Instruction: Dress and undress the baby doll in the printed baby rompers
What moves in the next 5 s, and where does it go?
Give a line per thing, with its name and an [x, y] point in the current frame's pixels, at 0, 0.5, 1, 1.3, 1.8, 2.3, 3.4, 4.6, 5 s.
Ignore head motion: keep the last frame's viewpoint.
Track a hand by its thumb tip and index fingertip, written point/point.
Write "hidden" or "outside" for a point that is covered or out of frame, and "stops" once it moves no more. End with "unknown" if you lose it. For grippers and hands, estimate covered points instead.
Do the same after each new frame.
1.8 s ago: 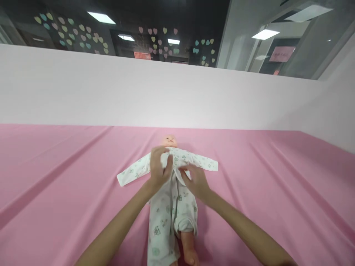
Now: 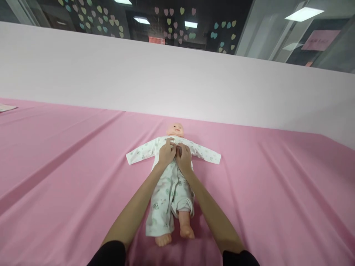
white printed baby shirt: [174, 156] [175, 154] [173, 152] [173, 150] [174, 151] [175, 151] [175, 149] [196, 152] [196, 152]
white printed baby pants: [171, 194] [171, 194] [171, 194] [171, 194] [171, 194] [171, 194] [171, 194] [171, 184] [173, 190]
left hand: [175, 146]/[176, 140] [173, 148]/[175, 148] [177, 150]/[174, 155] [177, 159]/[175, 162] [175, 158]/[175, 159] [176, 158]/[175, 160] [172, 159]/[176, 153] [167, 146]/[168, 141] [170, 168]/[169, 165]
right hand: [179, 148]/[176, 146] [178, 149]/[177, 150] [179, 149]/[175, 149] [181, 159]/[174, 154] [178, 159]/[177, 152] [180, 156]/[178, 149] [183, 150]/[182, 146] [181, 152]/[180, 142] [180, 156]/[180, 158]

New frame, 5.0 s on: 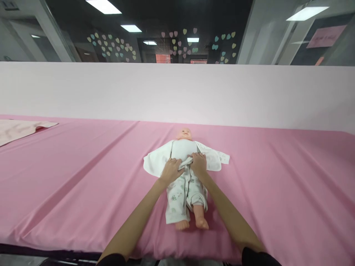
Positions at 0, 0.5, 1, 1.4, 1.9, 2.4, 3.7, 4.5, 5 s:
white printed baby pants: [186, 189] [187, 194] [187, 202] [191, 211] [195, 222] [196, 245] outside outside outside
left hand: [183, 168]/[182, 165] [183, 182]/[182, 177] [185, 192]/[180, 188] [188, 219]/[183, 198] [189, 235]/[190, 222] outside/[190, 252] unknown
right hand: [190, 157]/[191, 159] [197, 182]/[199, 175] [197, 192]/[198, 185] [191, 221]/[199, 197] [204, 226]/[205, 219] [205, 263]/[208, 243] unknown

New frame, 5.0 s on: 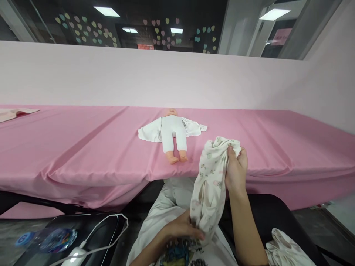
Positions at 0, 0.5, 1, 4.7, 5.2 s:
white printed baby pants: [212, 185] [214, 186] [204, 189] [283, 209] [283, 209]
left hand: [205, 244]/[209, 212] [203, 223]/[209, 218] [201, 248]/[209, 212] [192, 206]/[196, 205] [180, 186]/[180, 185]
right hand: [230, 146]/[231, 149] [222, 153]/[228, 157] [212, 157]/[221, 160] [214, 220]/[210, 220] [186, 183]/[187, 187]

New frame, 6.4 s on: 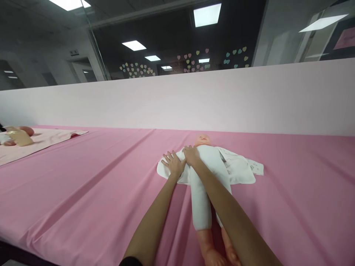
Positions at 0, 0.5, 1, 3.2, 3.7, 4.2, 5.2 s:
baby doll: [209, 167] [211, 166] [214, 174] hidden hidden [154, 161] [153, 162]
white printed baby shirt: [231, 166] [231, 165] [235, 169] [212, 165] [208, 165] [205, 167] [215, 190]
left hand: [185, 157]/[173, 150] [169, 163]/[170, 158] [198, 168]/[193, 160] unknown
right hand: [186, 154]/[184, 151] [197, 148]/[194, 142] [196, 158]/[197, 152] [236, 170]/[239, 165] [236, 170]/[239, 165] [224, 166]/[218, 159] [235, 180]/[231, 175]

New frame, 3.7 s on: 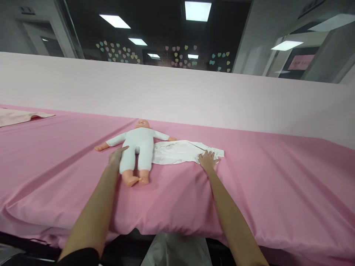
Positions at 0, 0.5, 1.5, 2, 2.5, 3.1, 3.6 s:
white printed baby shirt: [183, 152] [180, 153] [179, 161] hidden outside [205, 216] [209, 225]
right hand: [203, 155]/[206, 151] [194, 151]/[190, 146] [189, 148]/[188, 146] unknown

